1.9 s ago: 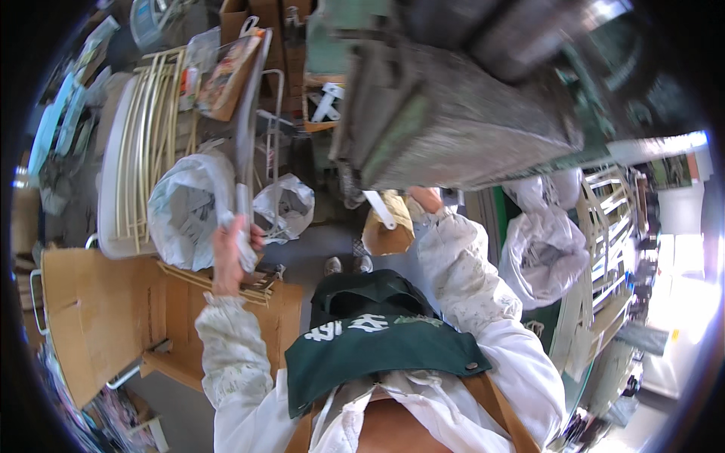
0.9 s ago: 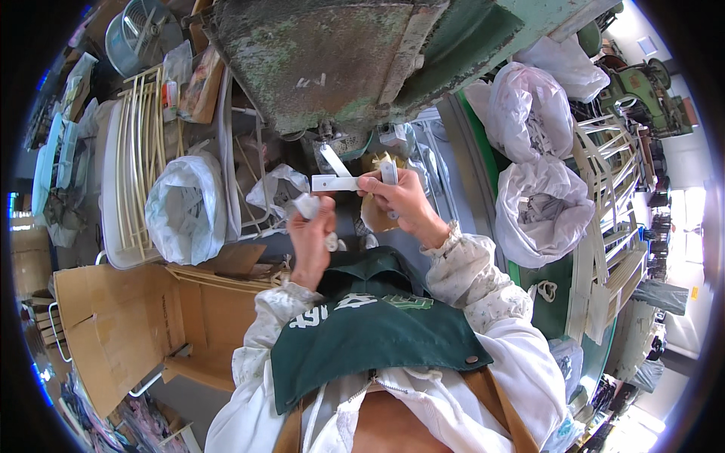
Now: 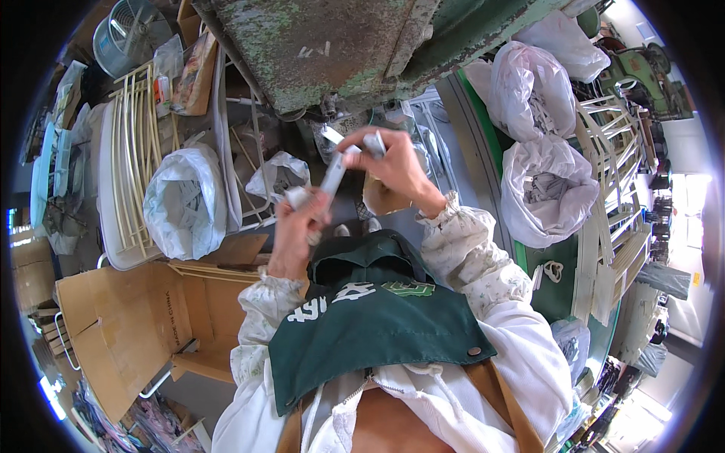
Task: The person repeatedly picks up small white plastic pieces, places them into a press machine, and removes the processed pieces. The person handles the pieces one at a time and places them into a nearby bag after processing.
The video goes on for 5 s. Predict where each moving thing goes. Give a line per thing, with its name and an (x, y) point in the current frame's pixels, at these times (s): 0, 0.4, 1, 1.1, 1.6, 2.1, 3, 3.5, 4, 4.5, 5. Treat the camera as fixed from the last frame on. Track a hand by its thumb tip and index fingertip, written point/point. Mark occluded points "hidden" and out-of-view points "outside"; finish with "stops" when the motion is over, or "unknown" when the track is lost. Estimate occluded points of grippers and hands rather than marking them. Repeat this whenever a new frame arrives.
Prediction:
short white strip: (334, 136) (344, 147) (344, 147) (343, 140) hidden hidden hidden hidden hidden hidden hidden
bunch of white strips: (299, 202) (289, 161) (286, 159) (280, 156) (313, 203) (316, 180) (316, 167) (308, 183) (305, 182) (302, 187) (303, 156)
long white strip: (334, 176) (320, 140) (317, 145) (315, 139) hidden hidden hidden hidden hidden hidden hidden
bunch of short white strips: (375, 145) (366, 138) (370, 143) (375, 140) (375, 134) (376, 127) (365, 126) hidden hidden hidden (365, 132)
short white strip: hidden hidden hidden hidden hidden (340, 132) (333, 133) (348, 135) (348, 135) (337, 131) (347, 146)
long white strip: hidden hidden hidden hidden hidden hidden hidden hidden (307, 160) (305, 158) (320, 139)
left hand: (322, 188)/(328, 188) (317, 149)/(317, 152) (314, 148)/(314, 150) (312, 144)/(313, 148) (304, 187)/(321, 177) (310, 164)/(323, 153) (310, 154)/(321, 143) (299, 174)/(309, 160) (303, 169)/(312, 163) (302, 166)/(311, 160) (316, 142)/(325, 151)
right hand: (347, 157)/(348, 151) (345, 147)/(356, 159) (350, 150)/(356, 164) (351, 148)/(356, 163) (500, 105)/(499, 106) (347, 130)/(358, 135) (336, 131)/(354, 138) (347, 106)/(352, 107) (348, 112)/(344, 106) (329, 124)/(335, 112) (347, 146)/(352, 152)

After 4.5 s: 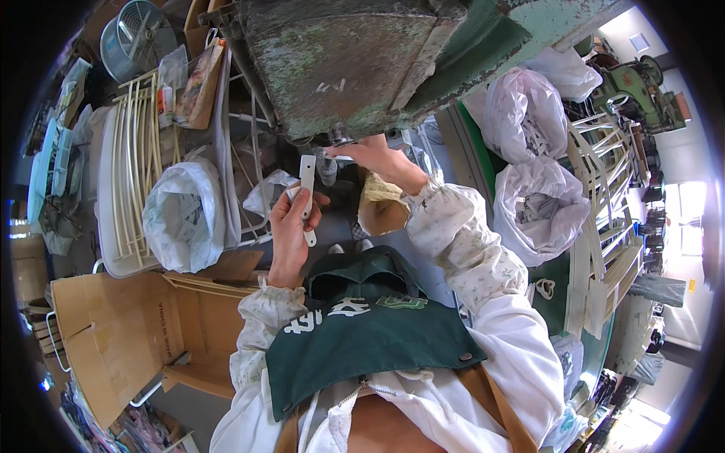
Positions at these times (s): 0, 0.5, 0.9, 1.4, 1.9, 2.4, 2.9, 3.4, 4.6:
bunch of white strips: (304, 208) (305, 179) (298, 183) (296, 177) (321, 240) (323, 219) (318, 211) (308, 181) (323, 167)
short white strip: (338, 155) (347, 170) (344, 172) (346, 167) hidden hidden hidden hidden hidden
long white strip: (307, 181) (322, 163) (324, 162) (320, 164) hidden hidden hidden hidden hidden
short white strip: hidden hidden hidden hidden hidden (335, 157) (347, 168) stops
left hand: (305, 189)/(313, 183) (319, 166)/(327, 174) (318, 171)/(324, 178) (318, 167)/(324, 176) (316, 225)/(331, 211) (317, 203)/(329, 188) (315, 201)/(325, 184) (313, 193)/(315, 180) (317, 174)/(327, 184)
right hand: (331, 149)/(337, 137) (347, 171)/(352, 177) (348, 176)/(352, 182) (353, 179)/(358, 189) (526, 140)/(528, 141) (338, 159)/(345, 159) (350, 134)/(346, 130) (351, 135)/(348, 129) (347, 160)/(354, 157)

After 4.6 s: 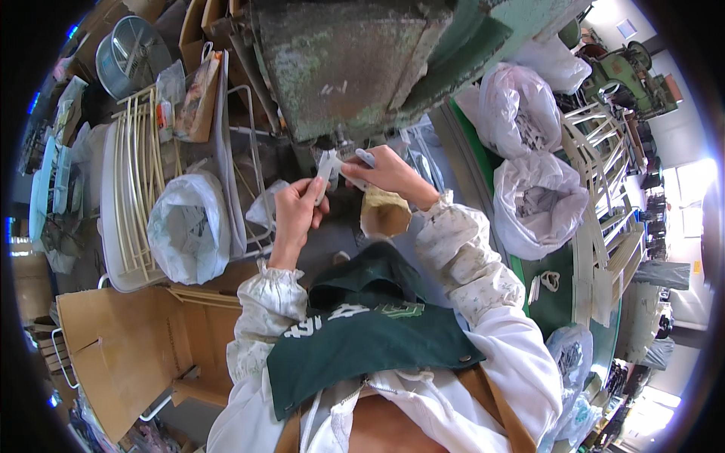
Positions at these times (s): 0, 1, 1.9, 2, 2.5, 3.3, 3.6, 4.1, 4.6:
bunch of short white strips: (366, 159) (481, 157) (351, 168) (353, 172) hidden hidden hidden hidden (370, 149)
short white strip: (349, 173) (471, 99) hidden hidden hidden hidden hidden hidden hidden
bunch of white strips: hidden hidden hidden hidden hidden (175, 241) (219, 220) (311, 213) (330, 218)
left hand: (318, 180)/(328, 190) (281, 201)/(297, 198) (256, 213)/(262, 208) (203, 225)/(201, 221) (204, 206)/(197, 212) (174, 233)/(176, 238) (208, 212)/(215, 206) (317, 200)/(325, 190) (345, 213)/(350, 209)
right hand: (347, 166)/(353, 163) (486, 120)/(477, 126) (336, 161)/(341, 171) (348, 162)/(349, 174) (387, 160)/(389, 166) (350, 145)/(352, 140) (346, 135)/(349, 126) (336, 161)/(335, 150) (343, 167)/(348, 161)

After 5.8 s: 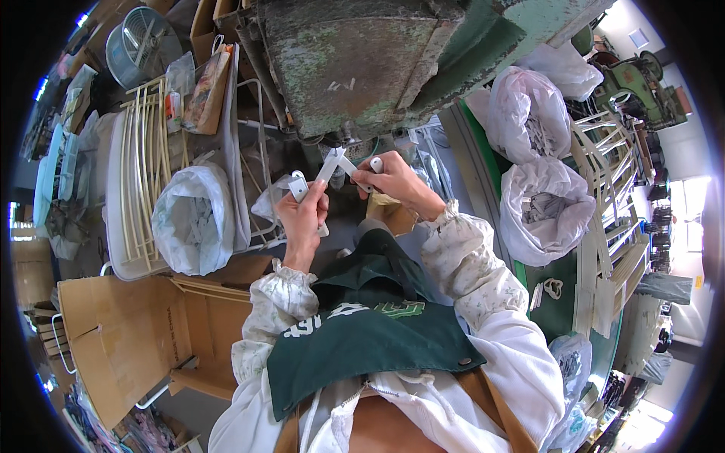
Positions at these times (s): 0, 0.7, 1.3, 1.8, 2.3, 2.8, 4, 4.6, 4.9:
bunch of white strips: (301, 193) (297, 190) (321, 220) (321, 203) (329, 207) (302, 210) (302, 191) (296, 185) (302, 220)
short white strip: hidden hidden hidden (344, 160) (356, 168) (356, 168) (354, 173) (356, 172) (404, 152)
long white strip: hidden hidden hidden hidden hidden (323, 189) (328, 168) (326, 167) hidden
left hand: (322, 182)/(325, 187) (318, 181)/(322, 187) (318, 216)/(326, 199) (323, 191)/(334, 189) (323, 200)/(332, 206) (315, 194)/(317, 197) (324, 179)/(327, 184) (322, 174)/(326, 180) (298, 204)/(314, 197)
right hand: (355, 176)/(357, 184) (357, 176)/(361, 185) (498, 134)/(500, 128) (348, 163)/(344, 159) (347, 141)/(347, 130) (351, 145)/(348, 138) (359, 179)/(365, 192) (362, 173)/(367, 188) (433, 148)/(426, 153)

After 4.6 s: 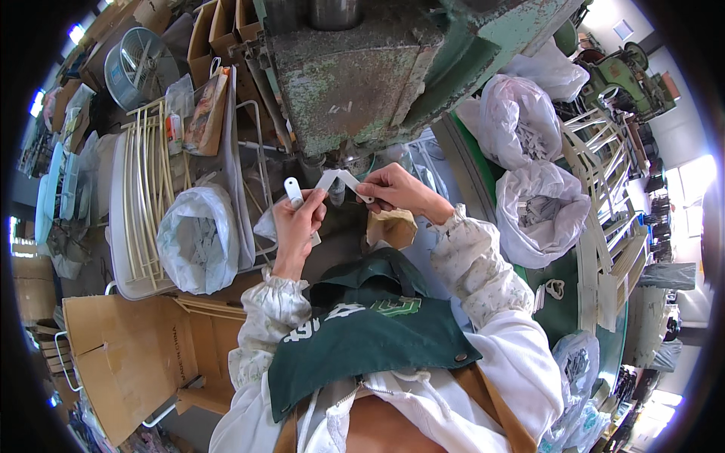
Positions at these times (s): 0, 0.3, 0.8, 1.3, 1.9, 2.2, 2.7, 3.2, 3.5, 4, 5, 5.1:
bunch of white strips: (298, 202) (304, 235) (308, 258) (343, 252) (390, 238) (403, 237) (386, 237) (331, 196) (326, 202) (349, 269) (342, 279) (336, 262)
short white strip: (355, 186) (398, 164) hidden hidden hidden hidden hidden hidden hidden hidden hidden hidden
bunch of short white strips: hidden hidden hidden hidden hidden hidden (448, 185) (375, 165) (386, 162) (387, 160) (388, 156) (390, 154)
long white strip: hidden hidden hidden hidden hidden hidden hidden hidden hidden hidden (350, 274) (346, 255)
left hand: (322, 190)/(326, 195) (300, 220)/(315, 213) (307, 240)/(317, 235) (341, 235)/(352, 233) (392, 222)/(401, 222) (407, 222)/(415, 222) (384, 224)/(391, 218) (338, 176)/(344, 182) (337, 184)/(340, 189) (350, 257)/(363, 254) (349, 265)/(348, 270) (339, 244)/(341, 251)
right hand: (360, 187)/(366, 201) (427, 159)/(420, 164) (548, 200)/(548, 199) (512, 214)/(515, 195) (541, 219)/(541, 210) (550, 216)/(553, 213) (442, 190)/(440, 191) (353, 168)/(356, 182) (364, 159)/(369, 157) (345, 159)/(348, 152) (335, 174)/(342, 174) (334, 170)/(342, 171)

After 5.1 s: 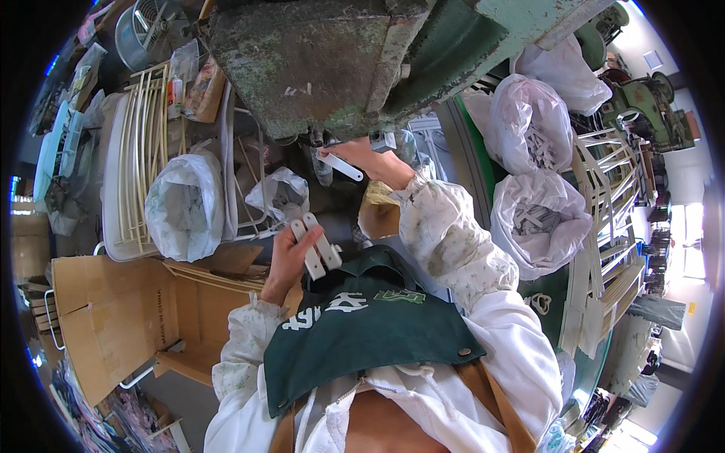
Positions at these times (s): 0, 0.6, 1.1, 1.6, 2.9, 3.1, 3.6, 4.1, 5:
bunch of white strips: (312, 247) (292, 213) (281, 195) (280, 196) (310, 193) (306, 187) (306, 212) (299, 202) (303, 166)
bunch of short white strips: (383, 142) (362, 169) (352, 161) (360, 163) (356, 155) (357, 154) hidden hidden (355, 147)
long white strip: (323, 241) (337, 200) (310, 165) (312, 166) hidden hidden hidden hidden hidden
short white strip: hidden hidden hidden hidden (331, 159) (335, 169) (339, 168) stops
left hand: (317, 229)/(318, 237) (316, 205)/(320, 212) (302, 177)/(312, 181) (305, 179)/(311, 183) (320, 169)/(324, 172) (320, 164)/(320, 170) (298, 192)/(304, 188) (300, 208)/(302, 194) (299, 176)/(304, 175)
right hand: (322, 152)/(331, 153) (351, 188)/(347, 180) (338, 178)/(346, 186) (341, 176)/(348, 188) (345, 160)/(345, 153) (353, 155)/(348, 155) (339, 137)/(340, 129) (344, 134)/(345, 126) (330, 161)/(340, 157)

